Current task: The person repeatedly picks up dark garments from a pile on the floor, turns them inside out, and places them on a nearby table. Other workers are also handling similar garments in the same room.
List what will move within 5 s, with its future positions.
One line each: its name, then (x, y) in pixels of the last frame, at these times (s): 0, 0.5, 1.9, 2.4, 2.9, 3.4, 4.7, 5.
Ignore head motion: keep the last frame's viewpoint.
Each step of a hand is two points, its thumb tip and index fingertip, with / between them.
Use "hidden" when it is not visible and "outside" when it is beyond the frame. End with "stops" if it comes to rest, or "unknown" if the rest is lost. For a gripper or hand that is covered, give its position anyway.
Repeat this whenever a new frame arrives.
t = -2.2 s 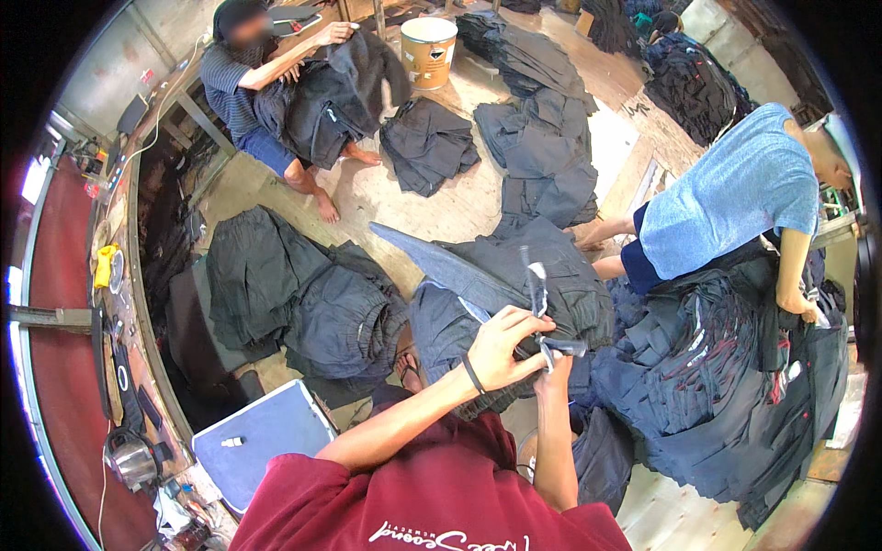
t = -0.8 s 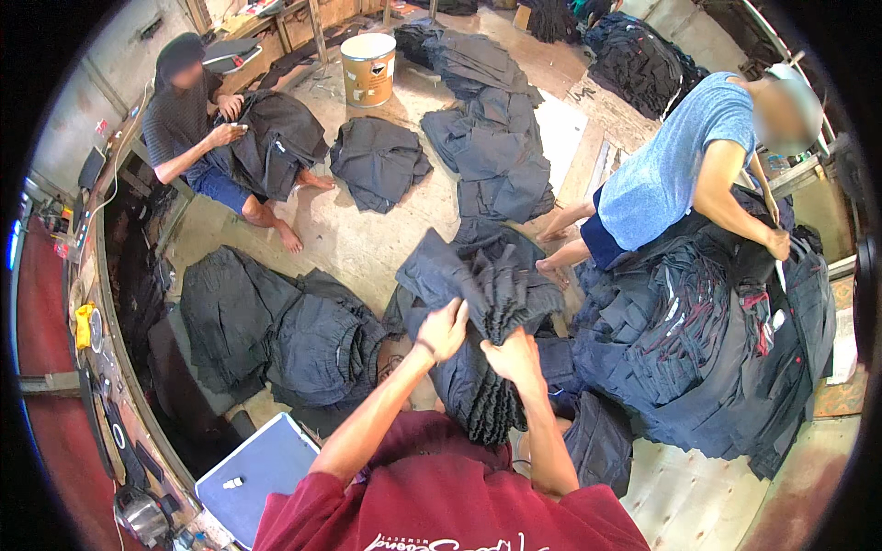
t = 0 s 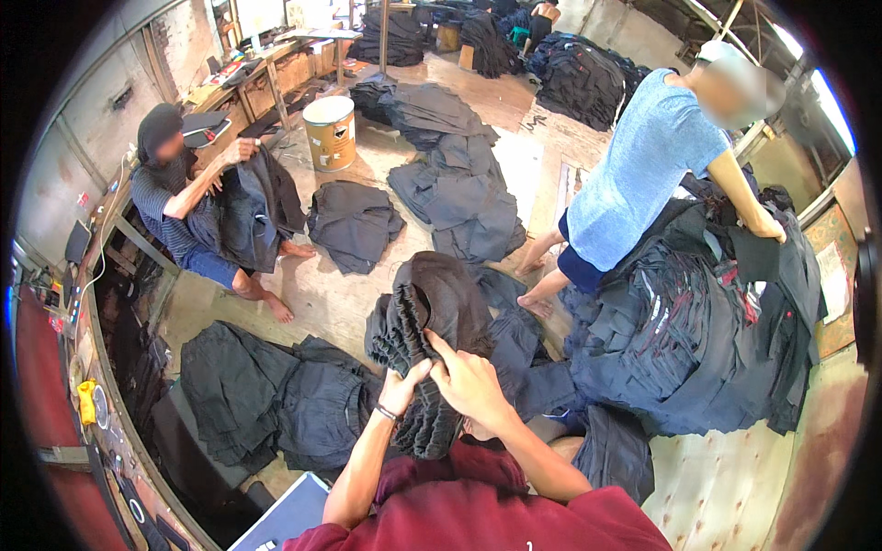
bundle of dark trousers: (425, 337) (400, 356) (381, 378) (401, 380) (400, 348) (395, 357) (413, 382) (410, 380)
dark elastic-waist trousers: hidden (462, 369) (551, 352) (548, 359) (548, 359) (548, 359) hidden hidden
dark elastic-waist trousers: hidden hidden hidden hidden (471, 362) (463, 371) (552, 356) (555, 359)
left hand: (414, 359)/(421, 347) (420, 384)/(419, 367) (356, 373)/(355, 368) (386, 373)/(385, 370) (418, 365)/(418, 355) (419, 364)/(414, 353) (376, 357)/(388, 356) (377, 360)/(382, 359)
right hand: (436, 363)/(435, 332) (512, 352)/(500, 339) (554, 354)/(552, 340) (446, 383)/(454, 352) (486, 336)/(480, 322) (482, 410)/(481, 362) (561, 346)/(563, 327) (517, 397)/(525, 383)

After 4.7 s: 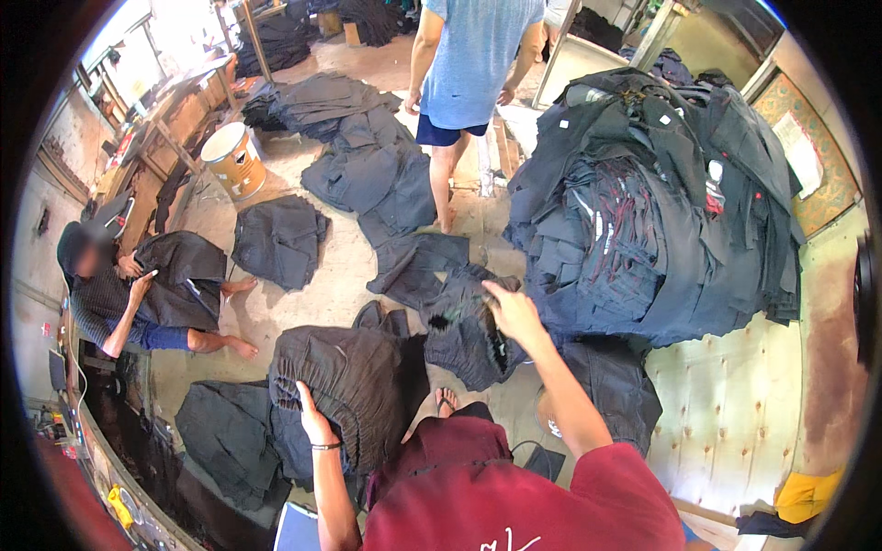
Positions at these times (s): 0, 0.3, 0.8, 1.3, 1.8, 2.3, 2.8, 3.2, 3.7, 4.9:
bundle of dark trousers: (345, 393) (342, 390) (347, 370) (318, 346) (315, 354) (332, 361) (350, 357) (376, 380) (350, 387) (298, 382)
dark elastic-waist trousers: hidden hidden hidden (370, 362) (359, 385) (384, 372) (403, 384) (452, 348) (425, 335) (425, 335)
left hand: (297, 382)/(315, 373) (300, 384)/(313, 378) (325, 371)/(334, 366) (338, 362)/(334, 345) (345, 365)/(339, 349) (368, 376)/(358, 356) (363, 374)/(364, 368) (359, 380)/(361, 372) (339, 389)/(337, 380) (346, 396)/(344, 387)
right hand: (489, 306)/(485, 285) (471, 366)/(478, 348) (362, 385)/(364, 339) (408, 307)/(409, 310) (418, 364)/(423, 348) (434, 344)/(424, 343) (426, 361)/(426, 346) (490, 305)/(482, 288) (462, 364)/(466, 340) (391, 330)/(384, 331)

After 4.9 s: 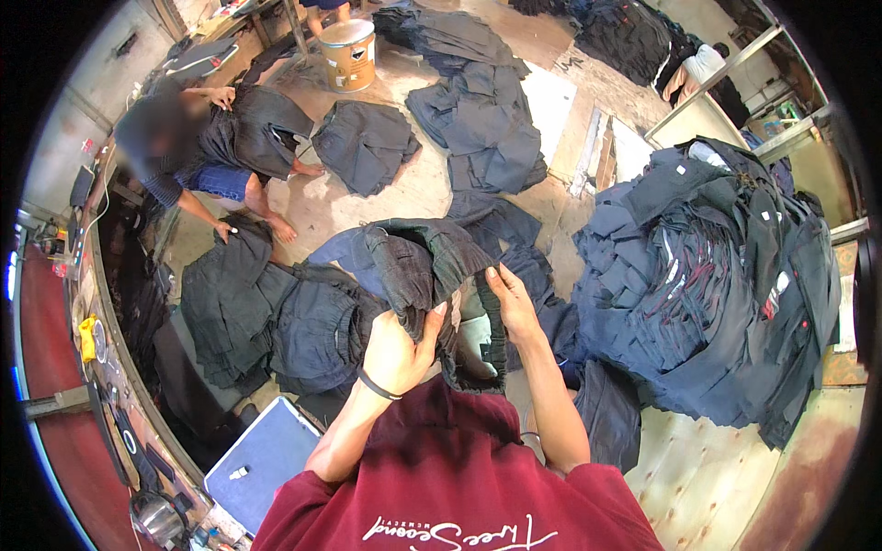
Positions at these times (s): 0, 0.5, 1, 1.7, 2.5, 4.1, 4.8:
bundle of dark trousers: (393, 273) (386, 318) (402, 320) (461, 283) (510, 313) (518, 300) (518, 300)
dark elastic-waist trousers: (466, 300) (504, 300) (548, 295) (548, 295) hidden hidden hidden
dark elastic-waist trousers: (452, 258) (452, 258) (452, 258) (452, 258) (452, 258) (441, 234) (508, 180)
left hand: (441, 308)/(440, 299) (385, 304)/(388, 300) (417, 326)/(421, 317) (464, 303)/(450, 259) (397, 380)/(383, 380) (403, 300)/(399, 295) (462, 330)/(451, 300)
right hand: (488, 268)/(473, 266) (536, 280)/(534, 267) (464, 330)/(476, 298) (505, 265)/(494, 257) (551, 297)/(553, 286) (498, 404)/(502, 408) (470, 327)/(469, 323)

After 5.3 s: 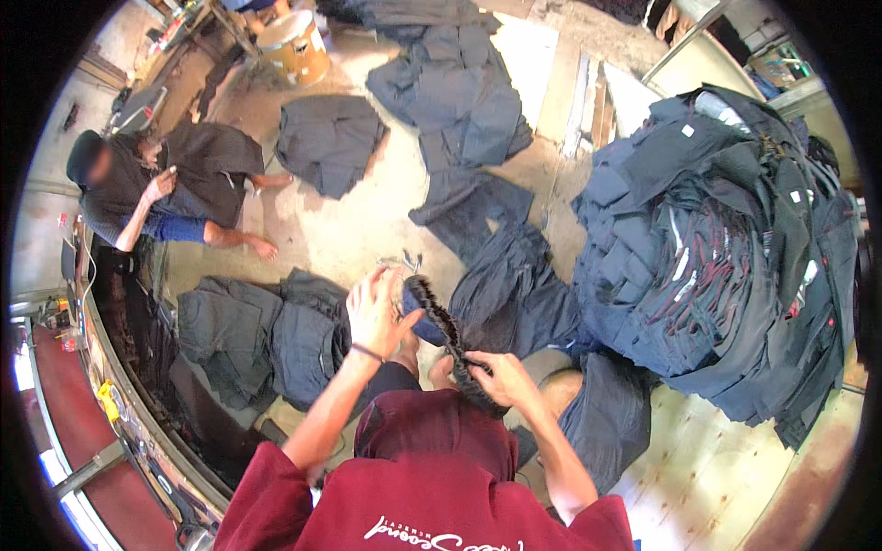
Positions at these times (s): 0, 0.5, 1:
dark elastic-waist trousers: (448, 337) (482, 373) (504, 390)
left hand: (415, 316)/(395, 283) (447, 330)/(434, 291) (459, 373)/(436, 312)
right hand: (470, 373)/(466, 357) (500, 353)/(509, 330) (523, 351)/(526, 331)

